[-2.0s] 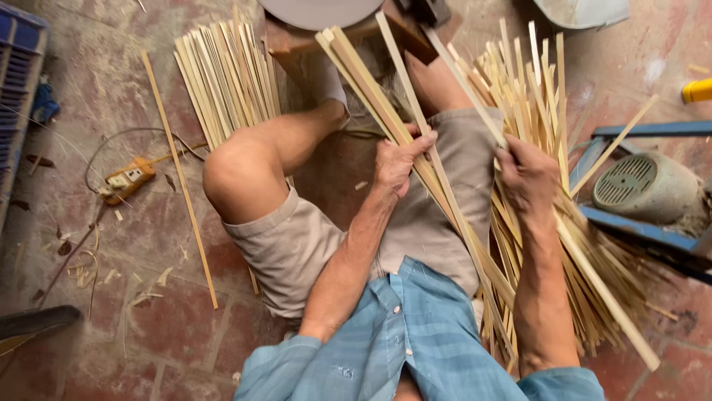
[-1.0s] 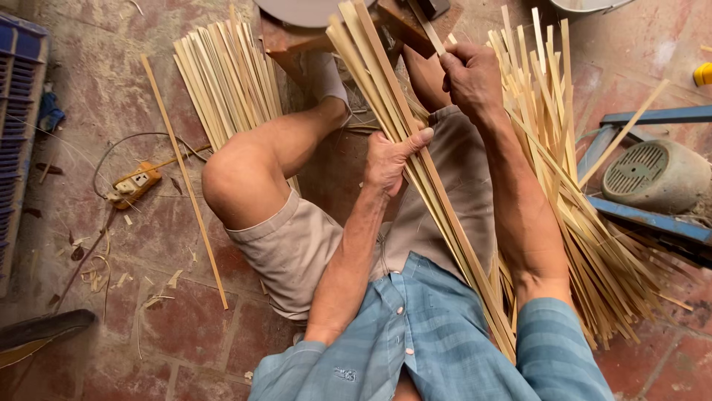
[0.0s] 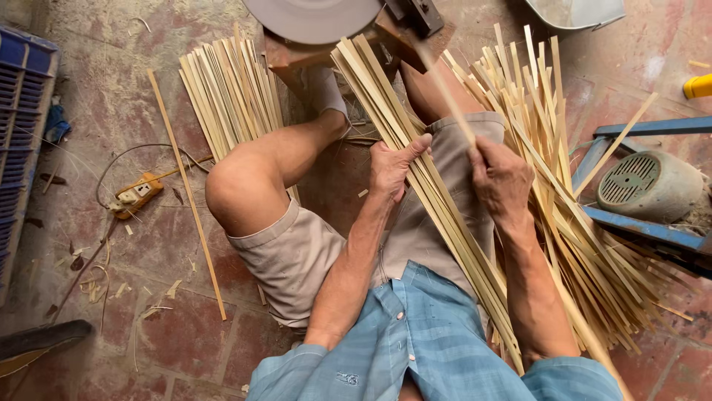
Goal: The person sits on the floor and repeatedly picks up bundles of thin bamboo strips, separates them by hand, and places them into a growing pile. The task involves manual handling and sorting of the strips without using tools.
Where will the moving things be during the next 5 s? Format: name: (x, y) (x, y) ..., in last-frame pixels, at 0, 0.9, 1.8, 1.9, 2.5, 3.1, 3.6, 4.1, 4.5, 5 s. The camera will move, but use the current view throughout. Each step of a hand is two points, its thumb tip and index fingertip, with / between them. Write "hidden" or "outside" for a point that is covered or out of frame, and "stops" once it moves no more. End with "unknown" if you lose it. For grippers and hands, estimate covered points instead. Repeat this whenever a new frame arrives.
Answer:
thin bamboo strip: (515, 212) (531, 185) hidden hidden hidden hidden hidden hidden hidden hidden
thin bamboo strip: hidden hidden hidden hidden (475, 176) (482, 134) hidden hidden hidden hidden
thin bamboo strip: hidden hidden hidden hidden hidden hidden (451, 170) (496, 152) (483, 135) hidden
right hand: (472, 148)/(474, 143) (483, 124)/(494, 110) (432, 61)/(442, 73) (432, 64)/(443, 79) (461, 157)/(464, 146) (438, 64)/(443, 74) (485, 160)/(498, 147) (462, 102)/(458, 98) (443, 72)/(440, 77) (455, 170)/(456, 158)

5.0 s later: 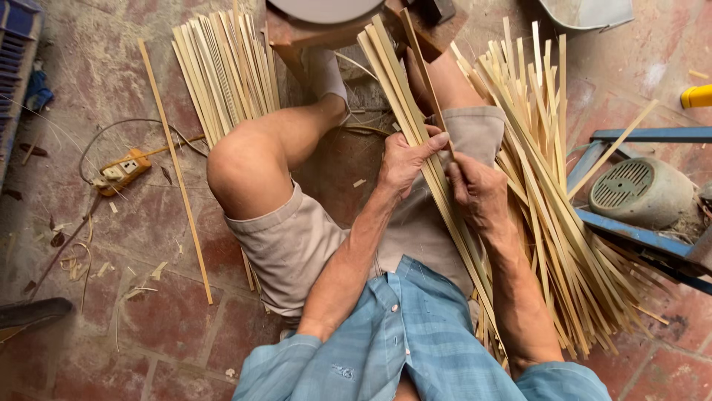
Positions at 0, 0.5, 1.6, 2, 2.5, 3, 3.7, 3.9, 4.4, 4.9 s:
bundle of bamboo strips: (434, 173) (432, 168) (436, 173) (428, 164) (424, 168) (422, 162) (434, 172) (422, 166) (435, 177) (441, 183)
thin bamboo strip: (458, 173) (488, 132) hidden hidden hidden hidden hidden hidden hidden hidden
thin bamboo strip: hidden hidden (509, 178) (487, 135) hidden hidden hidden hidden hidden hidden
thin bamboo strip: hidden hidden hidden hidden (465, 175) (486, 133) hidden hidden hidden hidden
thin bamboo strip: hidden hidden hidden hidden hidden (441, 160) (455, 167) (492, 178) (485, 138) hidden
left hand: (440, 137)/(439, 135) (435, 138)/(433, 132) (437, 141)/(436, 134) (433, 135)/(432, 131) (432, 131)/(435, 130) (430, 132)/(432, 127) (442, 135)/(444, 136) (424, 124)/(427, 132) (430, 134)/(427, 123) (438, 135)/(434, 136)
right hand: (457, 165)/(458, 153) (447, 72)/(457, 84) (462, 99)/(470, 92) (447, 65)/(457, 81) (462, 159)/(461, 157) (454, 65)/(449, 58) (479, 166)/(487, 151) (471, 153)/(474, 139) (445, 59)/(450, 72) (501, 169)/(519, 152)

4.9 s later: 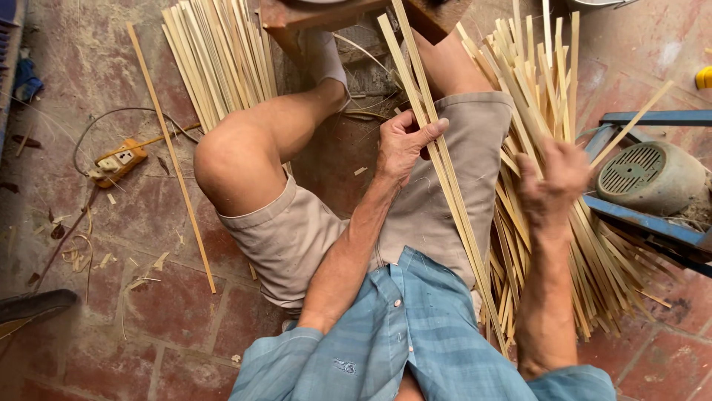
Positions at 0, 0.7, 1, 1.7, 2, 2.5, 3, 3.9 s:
bundle of bamboo strips: hidden hidden hidden hidden hidden (242, 179) (206, 211) (280, 152)
thin bamboo strip: hidden (495, 119) (508, 129) hidden hidden hidden hidden hidden
thin bamboo strip: hidden (448, 169) (446, 168) (507, 157) (475, 97) hidden hidden hidden
left hand: (442, 123)/(437, 123) (438, 121)/(442, 114) (434, 117)/(438, 113) (366, 159)/(369, 138) (154, 150)/(153, 145) (234, 170)/(216, 173) (207, 194)/(200, 182) (207, 254)/(183, 203)
right hand: (508, 158)/(528, 140) (454, 40)/(450, 44) (469, 57)/(464, 65) (485, 100)/(481, 95) (448, 39)/(443, 42) (519, 164)/(517, 173) (543, 202)/(543, 194) (315, 190)/(295, 178)

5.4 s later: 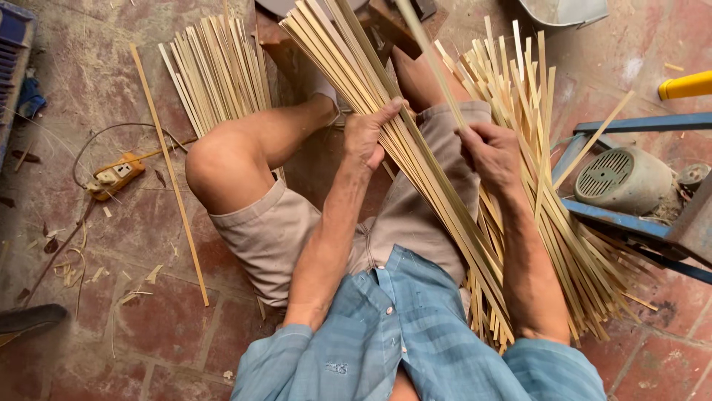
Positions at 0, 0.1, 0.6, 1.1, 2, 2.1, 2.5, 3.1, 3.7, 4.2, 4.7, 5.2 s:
bundle of bamboo strips: (412, 156) (417, 151) (416, 140) (411, 151) (417, 150) (416, 151) (418, 146) (422, 155) (420, 153) (428, 164) (423, 155) (421, 156)
thin bamboo strip: (484, 162) (500, 175) (512, 164) (472, 120) hidden hidden hidden hidden hidden hidden hidden hidden
thin bamboo strip: hidden hidden hidden hidden (488, 167) (504, 182) (477, 122) hidden hidden hidden hidden hidden
thin bamboo strip: hidden hidden hidden hidden hidden hidden hidden (464, 163) (490, 141) hidden hidden hidden
left hand: (399, 102)/(400, 99) (402, 103)/(402, 99) (407, 99)/(402, 95) (405, 101)/(403, 97) (414, 105)/(410, 103) (412, 106)/(409, 103) (416, 110)/(413, 104) (423, 110)/(417, 106) (421, 116)/(416, 109) (424, 113)/(419, 109) (418, 115)/(416, 104) (419, 116)/(418, 105)
right hand: (460, 130)/(453, 135) (471, 128)/(466, 134) (447, 75)/(453, 75) (426, 32)/(437, 37) (455, 125)/(457, 117) (460, 117)/(467, 114) (425, 39)/(428, 27) (448, 133)/(450, 125) (427, 50)/(432, 54) (480, 145)/(501, 128) (468, 103)/(461, 100) (462, 87)/(458, 77)

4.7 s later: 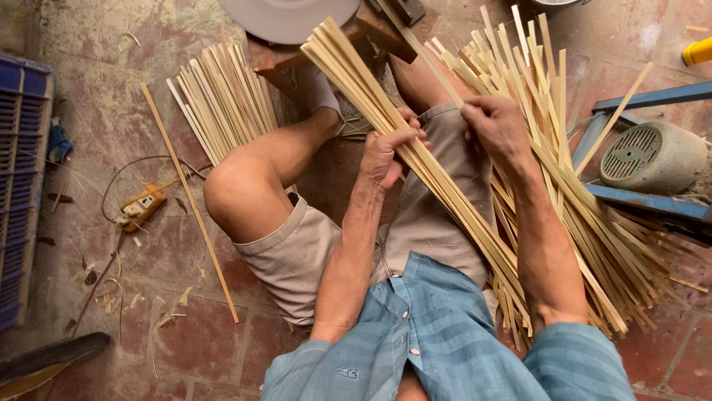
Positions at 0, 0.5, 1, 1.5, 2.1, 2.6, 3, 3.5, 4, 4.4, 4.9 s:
thin bamboo strip: (506, 162) (510, 158) (519, 169) hidden hidden hidden hidden hidden hidden hidden hidden
thin bamboo strip: hidden hidden hidden (472, 162) (495, 140) (506, 157) hidden hidden hidden hidden hidden
thin bamboo strip: hidden hidden hidden hidden hidden (436, 155) (459, 167) (482, 133) (536, 163) hidden hidden
thin bamboo strip: hidden hidden hidden hidden hidden hidden hidden hidden hidden (479, 151) (473, 118)
right hand: (466, 107)/(459, 104) (458, 91)/(453, 81) (468, 94)/(465, 104) (452, 141)/(452, 128) (438, 83)/(453, 71) (451, 92)/(455, 74) (451, 147)/(450, 142) (438, 73)/(432, 60) (506, 129)/(508, 120) (461, 134)/(461, 129) (427, 61)/(435, 77)

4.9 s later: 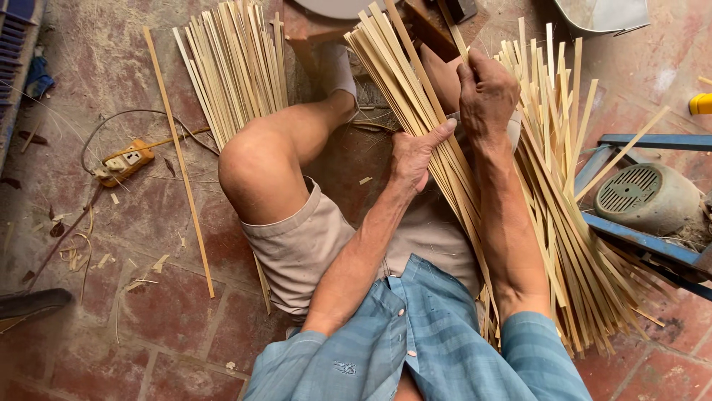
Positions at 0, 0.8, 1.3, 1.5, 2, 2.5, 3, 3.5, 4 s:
bundle of bamboo strips: (447, 167) (451, 181) (449, 170) (449, 171) (448, 176) stops
thin bamboo strip: hidden (502, 178) (496, 137) (501, 144) hidden hidden hidden hidden hidden
thin bamboo strip: hidden hidden hidden hidden (479, 174) (510, 152) (546, 183) hidden hidden
thin bamboo strip: hidden hidden hidden hidden hidden hidden hidden (516, 186) (507, 149)
right hand: (464, 66)/(468, 84) (485, 151)/(487, 140) (462, 58)/(465, 74) (467, 72)/(474, 90) (478, 156)/(477, 146) (475, 74)/(470, 60) (525, 138)/(523, 136) (496, 149)/(491, 146) (466, 58)/(460, 58)

